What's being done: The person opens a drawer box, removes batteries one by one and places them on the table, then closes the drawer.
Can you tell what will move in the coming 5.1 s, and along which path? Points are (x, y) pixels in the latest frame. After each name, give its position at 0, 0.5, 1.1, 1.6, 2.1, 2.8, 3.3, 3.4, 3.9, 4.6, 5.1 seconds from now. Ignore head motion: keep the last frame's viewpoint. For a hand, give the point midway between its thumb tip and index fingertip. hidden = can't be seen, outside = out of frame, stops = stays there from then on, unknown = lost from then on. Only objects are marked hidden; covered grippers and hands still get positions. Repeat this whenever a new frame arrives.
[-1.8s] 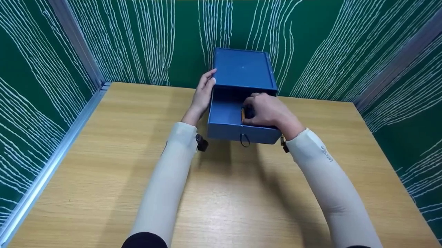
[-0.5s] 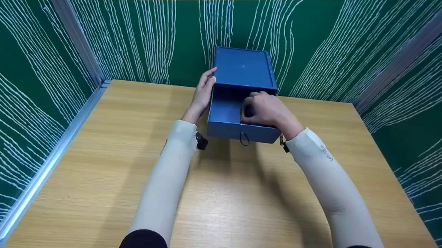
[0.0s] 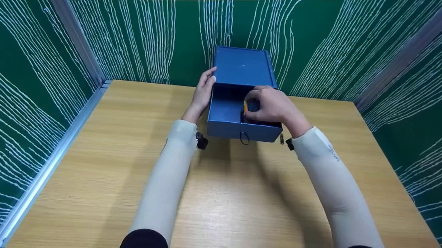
orange battery: (245, 107) (251, 104) (256, 100) (259, 99) (265, 99) (273, 100) (275, 101) (276, 101) (277, 103) (282, 103) (281, 109)
right hand: (254, 107) (259, 105) (263, 101) (267, 100) (273, 99) (280, 100) (283, 101) (284, 101) (285, 103) (290, 103) (289, 109)

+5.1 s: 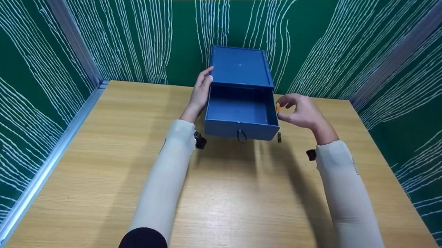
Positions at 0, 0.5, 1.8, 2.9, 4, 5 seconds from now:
right hand: (285, 108) (285, 113) (283, 124) (284, 128) (283, 133) (284, 135)

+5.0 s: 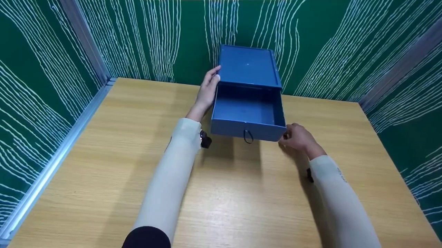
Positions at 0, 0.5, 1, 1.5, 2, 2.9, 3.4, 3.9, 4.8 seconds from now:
right hand: (290, 137) (289, 137) (289, 136) (294, 129) (298, 125) (300, 121) (301, 121) (301, 122) (270, 139)

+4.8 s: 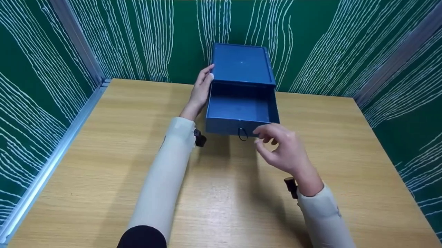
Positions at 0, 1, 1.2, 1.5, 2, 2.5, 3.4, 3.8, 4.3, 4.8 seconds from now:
blue drawer with black loop handle: (242, 112) (242, 112) (241, 111) (242, 108) (242, 103) (242, 99) (243, 94) stops
right hand: (264, 136) (250, 140) (249, 138) (250, 134) (249, 124) (250, 114) (252, 103) (251, 102) (252, 100) (253, 104)

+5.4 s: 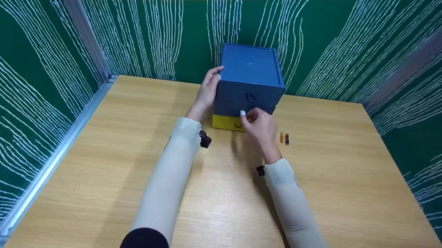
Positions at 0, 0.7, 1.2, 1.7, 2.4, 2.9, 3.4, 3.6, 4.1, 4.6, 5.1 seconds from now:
blue drawer with white tab handle: (242, 110) (242, 110) (243, 110) (243, 113) (243, 116) (243, 117) (243, 118) (243, 119) (243, 121) (244, 123) (243, 125)
red battery: hidden hidden hidden hidden hidden (241, 112) (241, 114) (241, 115) (241, 118) (241, 121) (241, 124)
right hand: (254, 115) (252, 114) (253, 117) (253, 121) (252, 127) (251, 132) (251, 132) (251, 133) (251, 136) (250, 141) (250, 145)

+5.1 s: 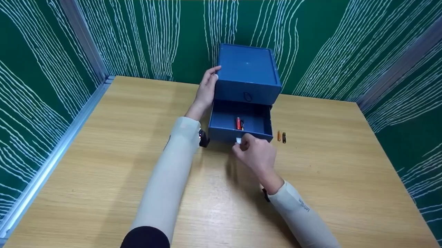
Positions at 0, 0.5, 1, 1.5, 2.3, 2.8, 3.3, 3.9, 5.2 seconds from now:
right hand: (248, 143) (247, 146) (248, 148) (247, 148) (261, 120) (249, 123) (249, 127) (250, 127) (251, 124)

